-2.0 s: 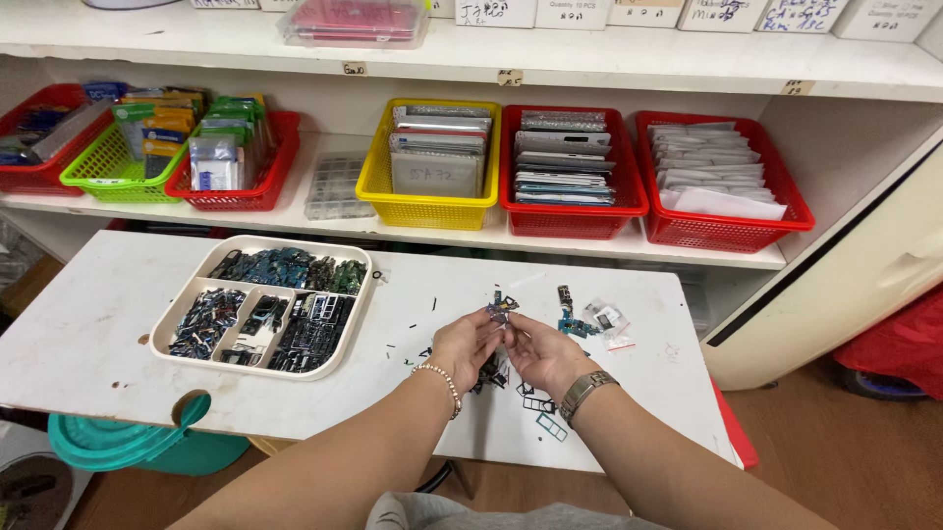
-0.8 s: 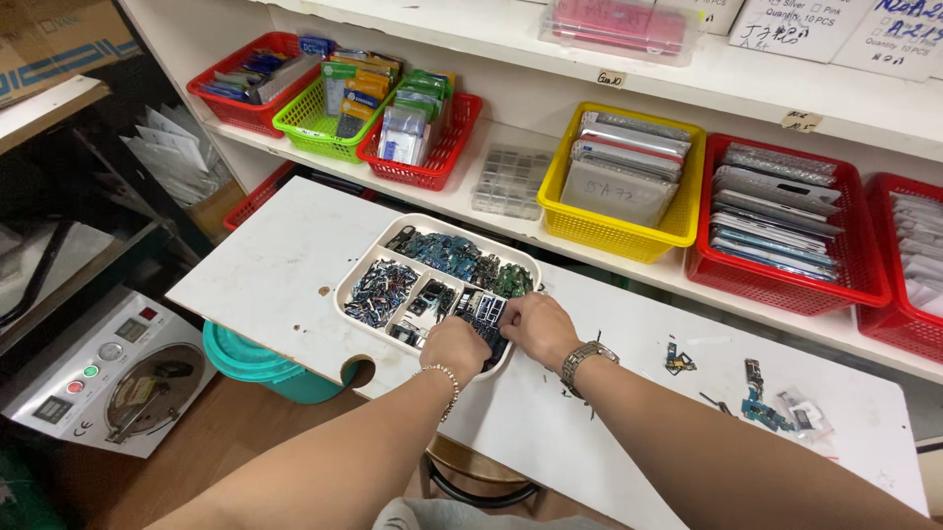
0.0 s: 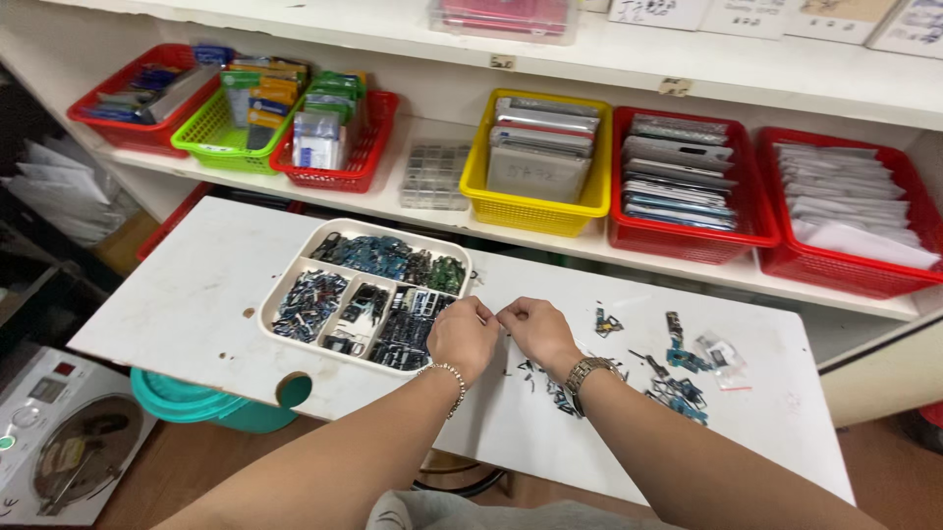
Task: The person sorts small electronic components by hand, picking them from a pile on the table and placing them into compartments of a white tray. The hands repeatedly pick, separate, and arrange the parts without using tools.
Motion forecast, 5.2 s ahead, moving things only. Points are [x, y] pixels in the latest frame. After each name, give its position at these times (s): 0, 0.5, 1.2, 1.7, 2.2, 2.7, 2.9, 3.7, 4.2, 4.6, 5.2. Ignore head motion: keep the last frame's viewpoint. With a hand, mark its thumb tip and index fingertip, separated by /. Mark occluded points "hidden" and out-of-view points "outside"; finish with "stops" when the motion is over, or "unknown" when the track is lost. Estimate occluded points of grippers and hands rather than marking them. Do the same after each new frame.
small bunch of blue circuit boards: hidden [680, 349] [707, 361] [699, 350] [596, 312] [479, 295] [444, 293] [388, 259] hidden hidden hidden
left hand: [495, 321]/[487, 325] [612, 359]/[616, 361] [646, 367]/[655, 356] [652, 340]/[649, 341] [585, 319]/[585, 326] [471, 301]/[471, 305] [438, 289]/[438, 292] [386, 263]/[387, 264] [399, 268]/[402, 267] [406, 270]/[413, 268] [525, 305]/[530, 306]
right hand: [503, 316]/[504, 317] [659, 373]/[661, 367] [694, 391]/[707, 377] [694, 361]/[700, 364] [599, 325]/[595, 321] [487, 304]/[483, 302] [452, 291]/[454, 285] [391, 260]/[394, 259] [432, 261]/[436, 262] [435, 258]/[430, 254] [542, 308]/[541, 305]

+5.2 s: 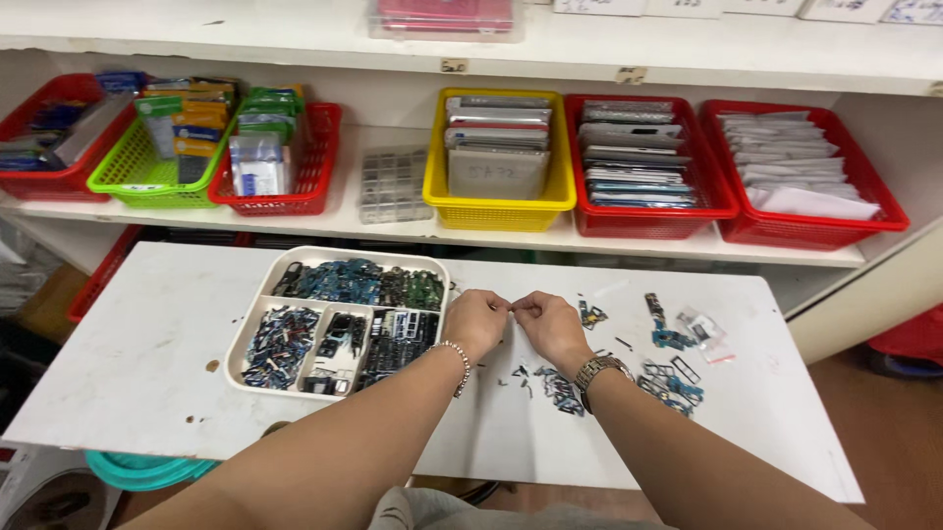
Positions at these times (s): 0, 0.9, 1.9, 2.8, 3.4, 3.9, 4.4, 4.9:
dark circuit board with gold patch: [591, 315] [582, 315] [442, 288] [422, 299] hidden hidden hidden hidden
left hand: [502, 313]/[506, 312] [567, 331]/[563, 319] [432, 286]/[431, 278] [419, 302]/[424, 310] [529, 371]/[530, 360] [539, 395]/[534, 368] [538, 395]/[532, 378] [545, 372]/[543, 367]
right hand: [519, 313]/[517, 309] [594, 327]/[596, 313] [457, 292]/[452, 292] [427, 292]/[426, 295] [586, 361]/[580, 350] [568, 417]/[569, 358] [570, 389]/[572, 364] [574, 367]/[578, 362]

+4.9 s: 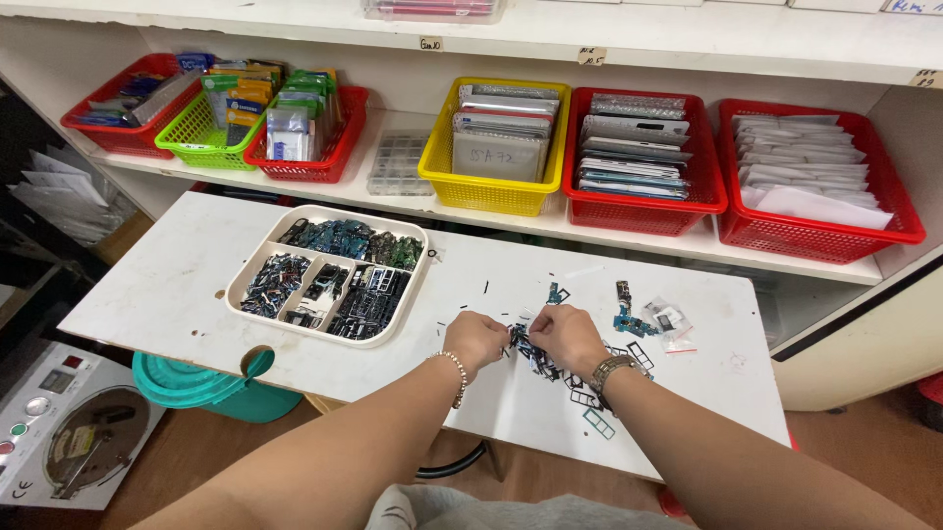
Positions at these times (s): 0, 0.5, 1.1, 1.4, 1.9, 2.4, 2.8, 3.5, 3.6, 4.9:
bunch of tiny phone buttons: [517, 336] [518, 316] [499, 323] [430, 287] [307, 270] [279, 263] [281, 262] hidden hidden hidden
left hand: [506, 341]/[507, 338] [516, 311]/[515, 308] [493, 328]/[496, 316] [427, 293]/[426, 283] [299, 279]/[301, 269] [275, 278]/[273, 265] [272, 272]/[273, 263] [347, 290]/[349, 288] [347, 298]/[351, 291] [483, 348]/[469, 325]
right hand: [532, 339]/[537, 336] [530, 305]/[524, 306] [507, 315]/[504, 318] [435, 283]/[436, 283] [312, 264]/[313, 263] [289, 264]/[286, 257] [283, 277]/[287, 270] [366, 278]/[368, 280] [366, 281]/[369, 282] [498, 345]/[504, 316]

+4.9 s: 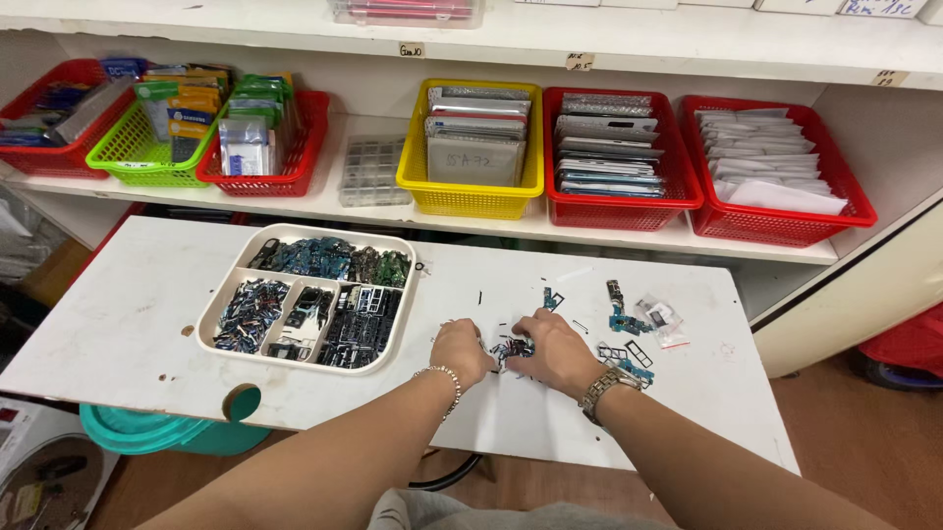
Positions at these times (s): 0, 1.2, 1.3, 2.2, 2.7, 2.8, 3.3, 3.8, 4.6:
bunch of tiny dark phone buttons: [511, 349] [518, 333] [521, 331] [518, 311] [498, 307] [482, 304] [370, 303] [260, 304] [254, 288]
left hand: [493, 366]/[475, 343] [516, 322]/[519, 323] [516, 318]/[517, 324] [506, 309]/[505, 308] [489, 310]/[485, 304] [479, 312]/[476, 305] [367, 311]/[368, 300] [254, 310]/[258, 302] [243, 293]/[249, 288]
right hand: [514, 365]/[516, 333] [521, 324]/[519, 325] [523, 325]/[521, 324] [527, 296]/[514, 305] [511, 309]/[496, 304] [491, 311]/[483, 305] [380, 304]/[375, 299] [267, 298]/[262, 296] [270, 286]/[261, 287]

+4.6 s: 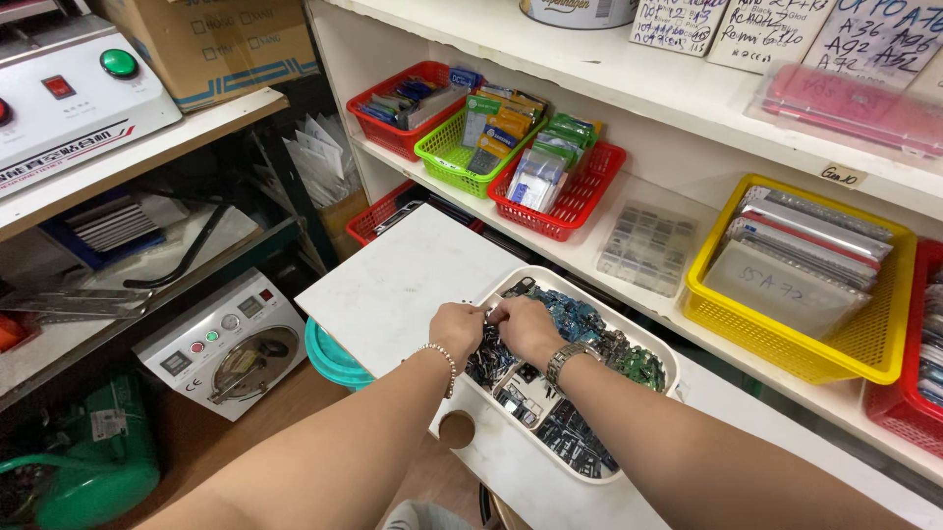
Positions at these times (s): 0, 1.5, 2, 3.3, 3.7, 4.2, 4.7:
pinch of thin button strips: hidden hidden outside [717, 520] [635, 411] [504, 323] [535, 328]
left hand: [477, 317]/[483, 314] [641, 473]/[648, 460] [641, 482]/[640, 480] [698, 514]/[677, 509] [630, 401]/[625, 411] [504, 328]/[502, 334] [531, 333]/[524, 324]
right hand: [503, 322]/[493, 318] [693, 475]/[697, 471] outside [725, 523]/[728, 510] [639, 414]/[633, 410] [511, 323]/[504, 323] [548, 321]/[542, 321]

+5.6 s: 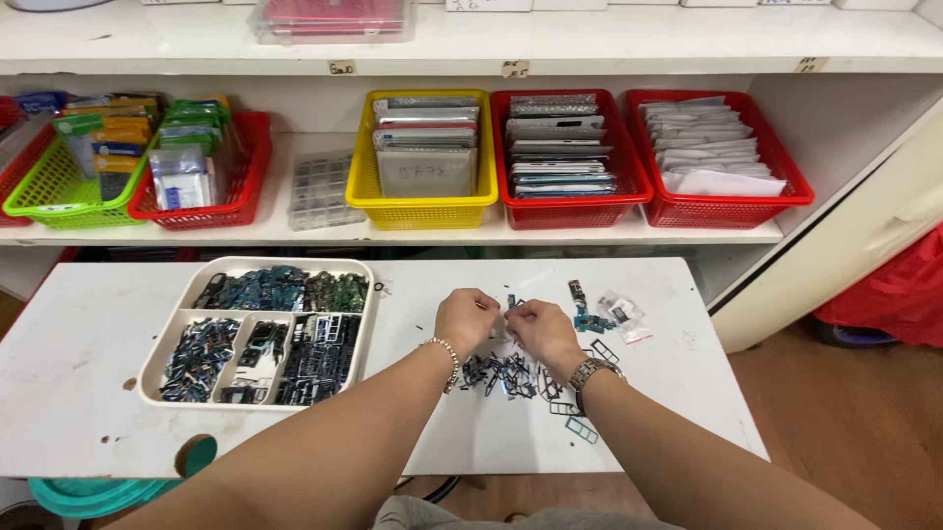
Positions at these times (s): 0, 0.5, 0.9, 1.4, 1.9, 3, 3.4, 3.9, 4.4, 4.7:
small teal circuit board: [511, 302] [511, 302] [514, 304] [449, 277] [314, 286] hidden hidden hidden hidden hidden
black SIM tray frame: hidden hidden hidden hidden hidden hidden hidden [554, 378] [558, 366] [546, 359]
left hand: [494, 309]/[496, 310] [515, 313]/[497, 312] [507, 317]/[494, 323] [445, 291]/[446, 289] [301, 303]/[302, 298] [374, 292]/[373, 292] [470, 310]/[471, 312] [531, 361]/[533, 352] [538, 374]/[535, 364] [538, 364]/[535, 363]
right hand: [512, 319]/[508, 321] [536, 319]/[522, 310] [525, 321]/[521, 315] [454, 286]/[456, 284] [324, 291]/[326, 287] [384, 291]/[386, 298] [482, 310]/[476, 319] [565, 373]/[563, 364] [558, 392]/[560, 355] [552, 365]/[557, 352]

